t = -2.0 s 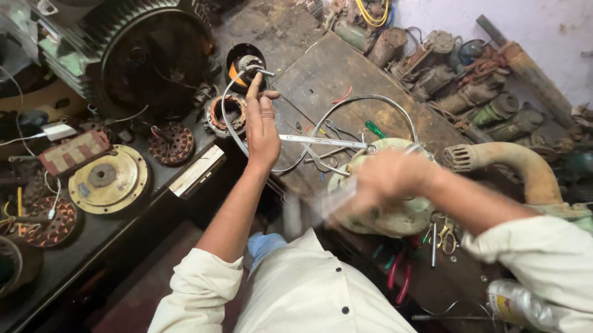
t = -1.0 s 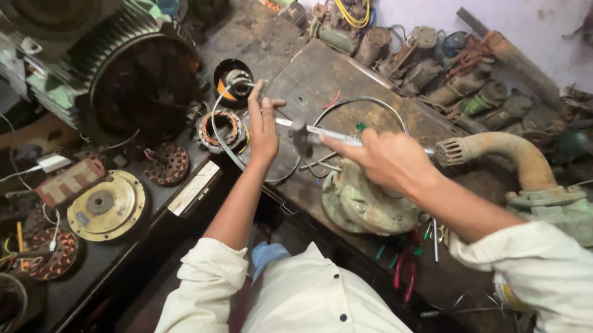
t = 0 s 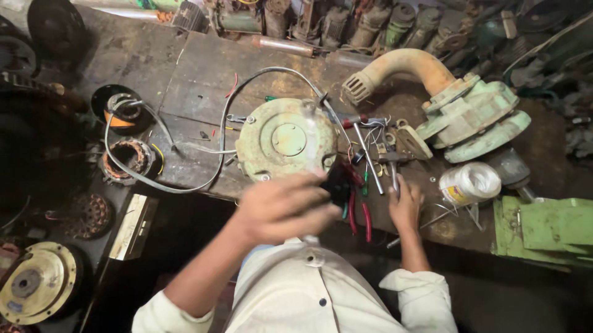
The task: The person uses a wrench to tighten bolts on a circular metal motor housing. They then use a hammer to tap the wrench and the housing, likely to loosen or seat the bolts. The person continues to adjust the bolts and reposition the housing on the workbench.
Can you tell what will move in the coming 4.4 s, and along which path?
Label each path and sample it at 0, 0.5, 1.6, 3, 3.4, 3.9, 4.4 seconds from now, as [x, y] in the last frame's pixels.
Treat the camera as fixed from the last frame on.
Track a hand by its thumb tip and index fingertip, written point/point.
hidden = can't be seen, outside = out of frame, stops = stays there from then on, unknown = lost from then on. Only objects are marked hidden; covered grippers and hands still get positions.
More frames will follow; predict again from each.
steel ring wrench: [311, 148] [370, 167] [381, 174] [399, 171] [394, 170] [393, 173] [391, 180]
metal-handled hammer: [395, 180] [388, 216] [388, 216] [539, 166] [488, 148] [475, 155] [462, 154]
left hand: [317, 210]/[322, 211] [319, 204]/[337, 184] [359, 174]/[368, 159] [358, 171]/[358, 167] [357, 171]/[358, 165] [357, 172]/[358, 166] [356, 175]/[356, 170]
right hand: [391, 186]/[399, 172] [367, 173]/[362, 159] [395, 176]/[397, 167] [530, 179]/[532, 160] [498, 169]/[488, 150] [507, 160]/[503, 153] [495, 169]/[494, 155]

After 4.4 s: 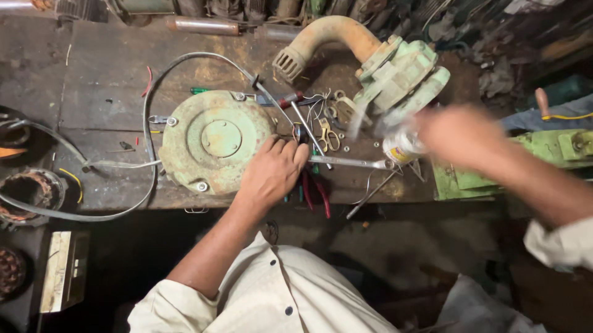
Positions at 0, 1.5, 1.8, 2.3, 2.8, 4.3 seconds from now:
steel ring wrench: [335, 161] [335, 188] [336, 180] [349, 216] [86, 158] [91, 184]
metal-handled hammer: [398, 120] [403, 146] [349, 210] [338, 199] [373, 164] [193, 77]
left hand: [299, 163]/[298, 157] [299, 179]/[300, 169] [302, 177]/[301, 170] [291, 208]/[294, 198] [113, 207]/[75, 192] [83, 209]/[80, 201]
right hand: [429, 131]/[425, 117] [400, 158]/[408, 142] [345, 218]/[355, 208] [335, 216]/[343, 203] [340, 196]/[336, 181] [223, 107]/[219, 63]

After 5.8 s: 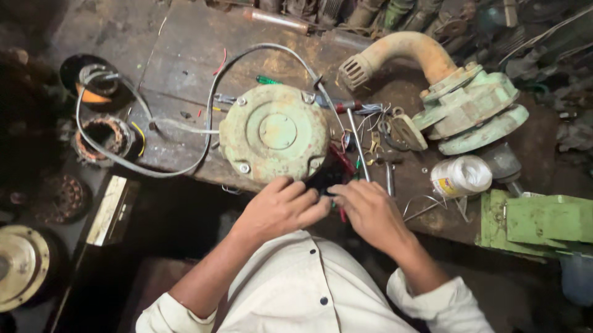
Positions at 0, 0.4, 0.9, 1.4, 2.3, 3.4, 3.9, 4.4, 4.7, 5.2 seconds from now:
steel ring wrench: [326, 195] [366, 157] [373, 154] [364, 138] [366, 137] [267, 190] [247, 207] [247, 220] [246, 213] [332, 107]
left hand: [309, 206]/[322, 197] [305, 184]/[302, 163] [314, 183]/[313, 173] [315, 177]/[310, 169] [318, 178]/[327, 140] [215, 176]/[224, 159] [220, 180]/[221, 158] [234, 181]/[243, 135] [213, 186]/[211, 127] [208, 169]/[203, 136]
right hand: [340, 196]/[338, 184] [366, 157]/[371, 152] [360, 163]/[347, 149] [351, 151]/[352, 138] [358, 145]/[381, 130] [302, 219]/[272, 187] [250, 231]/[253, 200] [248, 232]/[242, 233] [244, 222]/[240, 222] [336, 101]/[349, 112]

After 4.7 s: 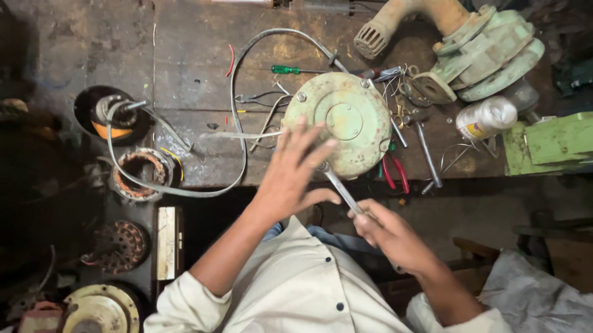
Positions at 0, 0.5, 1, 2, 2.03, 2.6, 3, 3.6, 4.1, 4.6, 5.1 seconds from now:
steel ring wrench: [358, 211] [402, 86] [400, 75] [411, 34] [404, 35] [328, 44] [328, 51] [328, 39] [416, 123] [407, 122] [413, 124]
left hand: [335, 197]/[328, 142] [326, 183]/[319, 153] [357, 176]/[360, 146] [318, 128]/[290, 91] [318, 125]/[289, 88] [313, 117]/[290, 86] [312, 117]/[286, 85] [311, 118]/[283, 84] [282, 157]/[265, 142] [283, 180]/[271, 174] [283, 250]/[270, 247]
right hand: [361, 220]/[354, 221] [409, 77]/[418, 83] [395, 66]/[402, 65] [372, 42]/[392, 33] [365, 46]/[383, 33] [308, 65]/[314, 48] [314, 67]/[318, 43] [314, 3]/[322, 16] [430, 124]/[433, 113] [418, 126]/[423, 113] [370, 130]/[366, 114]

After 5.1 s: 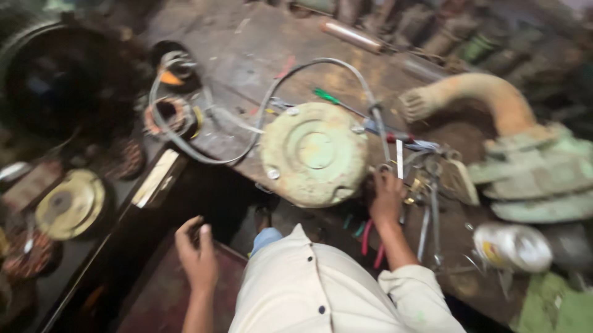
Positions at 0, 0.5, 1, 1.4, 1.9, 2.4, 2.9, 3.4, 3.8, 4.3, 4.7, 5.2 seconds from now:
long green-handled screwdriver: [340, 103] [340, 103] [340, 103] [340, 103] [293, 87] outside [492, 182] [413, 179] [415, 188] stops
bare metal pliers: [281, 105] [281, 105] [281, 105] [265, 83] [240, 48] outside [365, 214] [404, 250] [445, 232] stops
long grey power cable: [283, 79] [283, 79] [283, 79] [283, 79] [283, 79] [283, 79] [283, 79] [283, 79] [283, 79] [283, 79] [310, 47] [273, 19]
left hand: [205, 227]/[198, 219] [200, 127]/[198, 117] [279, 86]/[289, 75] [301, 96]/[313, 87] [269, 72]/[275, 66] outside [406, 164]/[418, 143] [412, 202]/[410, 203] [382, 261]/[395, 254] [288, 65]/[292, 60] [336, 74]/[348, 67] outside
right hand: [370, 188]/[373, 170] [368, 191]/[378, 177] [334, 217]/[344, 212] [316, 232]/[324, 227] [313, 231]/[320, 226] [326, 214]/[335, 208] [361, 218]/[375, 204] [400, 260]/[407, 248] [450, 246]/[473, 238] [361, 209]/[372, 197] [325, 238]/[337, 231] [301, 246]/[312, 242]

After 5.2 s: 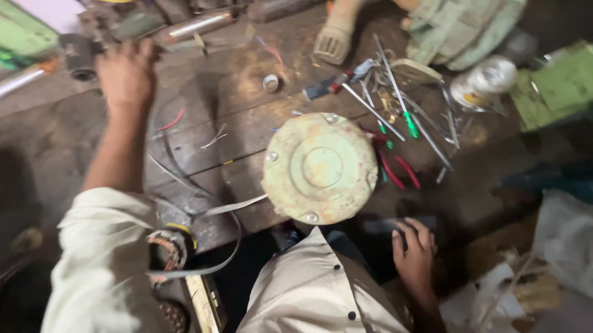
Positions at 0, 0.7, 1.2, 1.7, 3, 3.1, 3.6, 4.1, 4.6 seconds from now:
pale green motor housing: [320, 168] [312, 182] [320, 174] [304, 171] [249, 135] [242, 129] [209, 108] [199, 103] [203, 99]
long grey power cable: [153, 93] [166, 177] [143, 128] stops
left hand: [144, 62]/[145, 55] outside [317, 122]/[314, 110] [277, 147]/[275, 126] [238, 135]/[234, 116] [216, 101]/[216, 94] [123, 67]/[122, 85] [106, 78]/[127, 105] [106, 77]/[128, 99]
right hand: [396, 234]/[398, 223] [370, 197]/[374, 164] [374, 194]/[372, 150] [361, 152]/[340, 125] [266, 101]/[252, 105] [262, 79]/[245, 69] [270, 143]/[275, 121] [230, 143]/[238, 118] [235, 154]/[250, 122]

